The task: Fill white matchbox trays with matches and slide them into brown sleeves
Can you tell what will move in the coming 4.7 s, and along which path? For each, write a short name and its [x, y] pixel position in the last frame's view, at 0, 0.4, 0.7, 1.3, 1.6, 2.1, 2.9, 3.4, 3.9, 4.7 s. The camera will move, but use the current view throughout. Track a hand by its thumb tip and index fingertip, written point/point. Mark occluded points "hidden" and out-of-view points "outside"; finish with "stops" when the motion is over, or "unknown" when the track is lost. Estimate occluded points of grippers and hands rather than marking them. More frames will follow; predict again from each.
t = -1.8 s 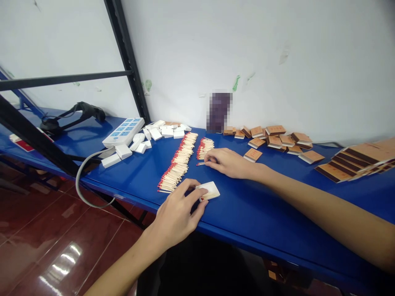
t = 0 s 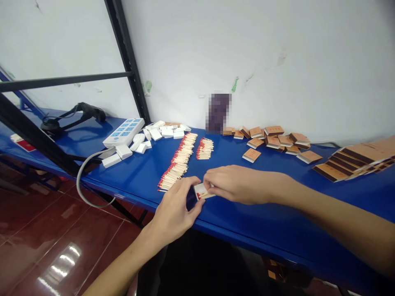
left hand: [201, 198]/[201, 184] [200, 198]/[204, 186] [199, 198]/[208, 188] [200, 202]/[211, 191] [201, 201]/[211, 188] [201, 200]/[208, 185] [200, 199]/[209, 182] [198, 198]/[205, 175] [199, 201]/[210, 191] [199, 197]/[201, 171]
right hand: [213, 189]/[215, 195] [208, 190]/[210, 195] [216, 182]/[217, 184] [204, 158]/[205, 161] [205, 160]/[207, 163] [210, 166]/[211, 168] [215, 170]/[218, 172] [216, 184]/[220, 187] [215, 166]/[219, 168] [212, 168]/[218, 172]

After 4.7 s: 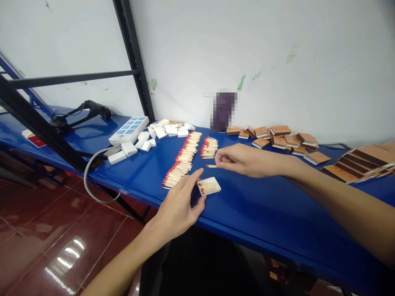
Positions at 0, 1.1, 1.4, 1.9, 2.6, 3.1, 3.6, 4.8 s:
left hand: [203, 195]/[206, 169] [203, 195]/[209, 177] [204, 197]/[207, 173] [203, 197]/[207, 174] [203, 196]/[210, 188] [203, 197]/[210, 188] [203, 196]/[211, 188] [207, 202]/[214, 186]
right hand: [216, 166]/[223, 171] [212, 159]/[215, 163] [214, 167]/[213, 164] [214, 164]/[216, 167] [214, 155]/[211, 156] [209, 158]/[211, 160] stops

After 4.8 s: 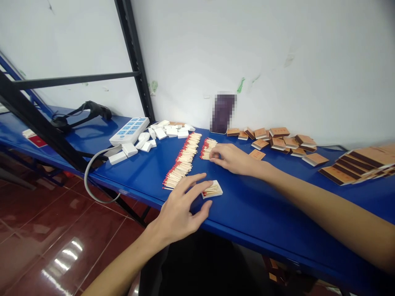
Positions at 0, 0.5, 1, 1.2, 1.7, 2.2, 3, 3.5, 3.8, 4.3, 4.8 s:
red-tipped match: hidden hidden [206, 165] [206, 177] hidden hidden hidden hidden hidden hidden hidden
right hand: [211, 159]/[212, 161] [212, 159]/[215, 163] [213, 165]/[216, 168] [214, 174]/[217, 178] [218, 163]/[215, 162] [211, 158]/[209, 162] [210, 159]/[208, 161] [210, 160]/[205, 161] [210, 159]/[206, 161] [211, 160]/[208, 161] [210, 161]/[211, 163]

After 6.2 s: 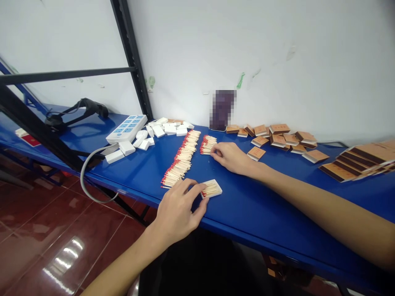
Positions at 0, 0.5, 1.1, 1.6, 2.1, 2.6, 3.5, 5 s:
left hand: [204, 197]/[206, 188] [204, 197]/[206, 188] [205, 196]/[204, 174] [204, 196]/[204, 176] [203, 195]/[203, 172] [203, 197]/[207, 189] [204, 196]/[208, 186] [203, 195]/[207, 183]
right hand: [213, 155]/[213, 158] [212, 154]/[212, 158] [213, 160]/[217, 163] [215, 171]/[220, 175] [221, 175]/[223, 178] [213, 158]/[214, 159] [212, 154]/[210, 157] [210, 152]/[211, 156]

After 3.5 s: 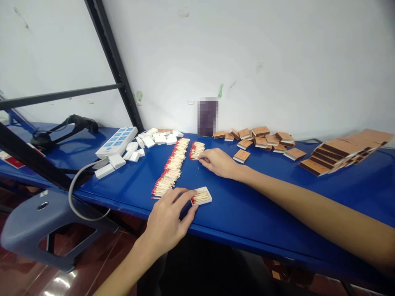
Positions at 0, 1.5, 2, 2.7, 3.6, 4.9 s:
left hand: [194, 204]/[197, 194] [193, 203]/[196, 191] [192, 203]/[192, 185] [194, 204]/[197, 194] [193, 205]/[195, 187] [194, 206]/[196, 191]
right hand: [201, 161]/[200, 164] [200, 160]/[201, 163] [204, 188]/[209, 193] [200, 158]/[201, 160] [202, 164]/[205, 168] [201, 158]/[201, 161]

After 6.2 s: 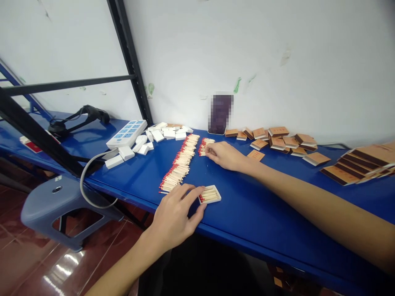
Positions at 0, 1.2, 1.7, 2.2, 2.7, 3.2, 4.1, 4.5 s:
right hand: [209, 154]/[208, 157] [210, 182]/[214, 187] [211, 157]/[210, 160] [209, 155]/[207, 158] [209, 155]/[206, 156] [208, 156]/[208, 159] [213, 165]/[211, 165] [210, 157]/[207, 157]

